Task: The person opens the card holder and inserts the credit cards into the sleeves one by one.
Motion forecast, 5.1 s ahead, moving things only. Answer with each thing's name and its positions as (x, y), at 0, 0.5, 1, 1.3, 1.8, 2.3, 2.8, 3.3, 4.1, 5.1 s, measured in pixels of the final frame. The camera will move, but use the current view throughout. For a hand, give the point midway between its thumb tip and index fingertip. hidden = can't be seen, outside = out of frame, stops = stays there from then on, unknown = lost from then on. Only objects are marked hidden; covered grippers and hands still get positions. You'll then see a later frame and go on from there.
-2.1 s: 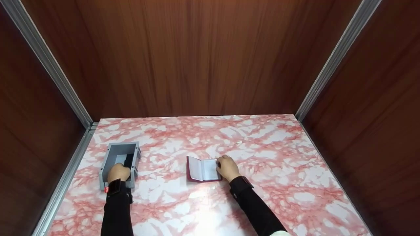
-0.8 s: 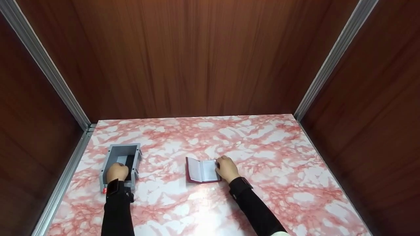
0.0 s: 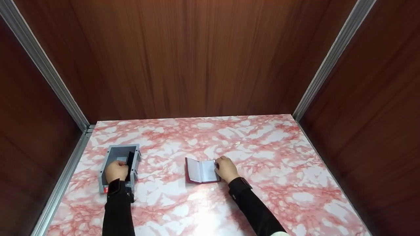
plain black credit card: (130, 162) (128, 164) (126, 162) (125, 157) (125, 152) (134, 147) (152, 147) (167, 150) (188, 156) (200, 161)
left hand: (129, 163) (128, 166) (124, 165) (122, 160) (123, 154) (132, 151) (150, 151) (165, 153) (186, 160) (199, 166)
right hand: (219, 165) (219, 164) (219, 165) (219, 165) (219, 164) (219, 164) (220, 159) (219, 155) (211, 153) (208, 157)

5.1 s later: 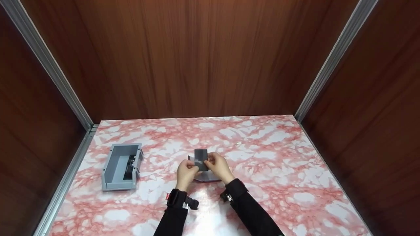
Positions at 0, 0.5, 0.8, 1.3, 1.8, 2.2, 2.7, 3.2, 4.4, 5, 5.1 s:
red card holder with clear sleeves: (204, 175) (204, 175) (204, 175) (204, 175) (201, 171) (201, 171) (200, 171) (199, 171) (196, 171) stops
plain black credit card: (201, 160) (203, 159) (205, 159) (208, 160) (210, 162) (209, 163) (207, 164) (206, 166) (204, 170) stops
left hand: (199, 165) (199, 163) (195, 160) (191, 160) (193, 164) (190, 166) (189, 169) stops
right hand: (209, 157) (211, 156) (214, 155) (217, 157) (218, 158) (218, 159) (215, 160) (214, 162) (211, 166) stops

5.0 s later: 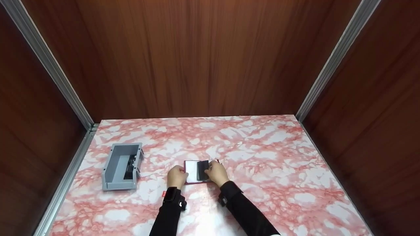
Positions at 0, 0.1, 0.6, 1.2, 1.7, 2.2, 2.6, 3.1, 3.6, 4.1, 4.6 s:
plain black credit card: (203, 170) (202, 170) (200, 170) (194, 171) stops

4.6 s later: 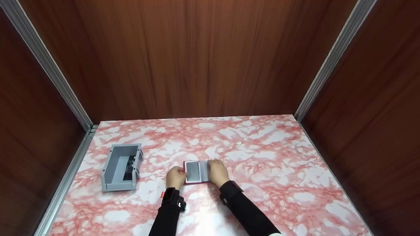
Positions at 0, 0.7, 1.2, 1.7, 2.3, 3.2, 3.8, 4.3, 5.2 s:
right hand: (213, 164) (209, 164) (205, 167) (201, 167) (198, 169) (197, 170) (198, 170) (197, 169) (210, 166)

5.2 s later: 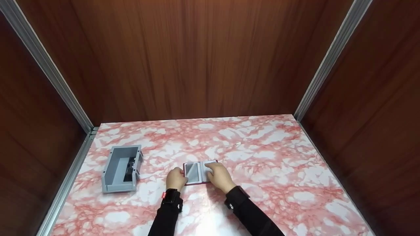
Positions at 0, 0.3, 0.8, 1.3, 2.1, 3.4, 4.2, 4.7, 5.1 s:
left hand: (188, 174) (188, 174) (188, 174) (189, 174) (188, 174) (188, 171) (177, 163) (163, 158) (153, 156)
right hand: (210, 166) (215, 168) (218, 172) (218, 174) (218, 177) stops

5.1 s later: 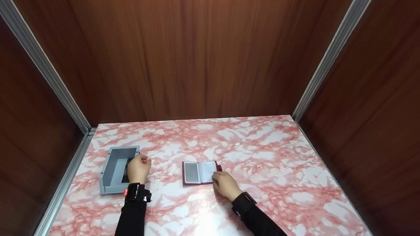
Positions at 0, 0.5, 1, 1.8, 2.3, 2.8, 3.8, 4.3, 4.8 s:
left hand: (152, 156) (135, 157) (129, 164) (128, 169) (128, 167) unknown

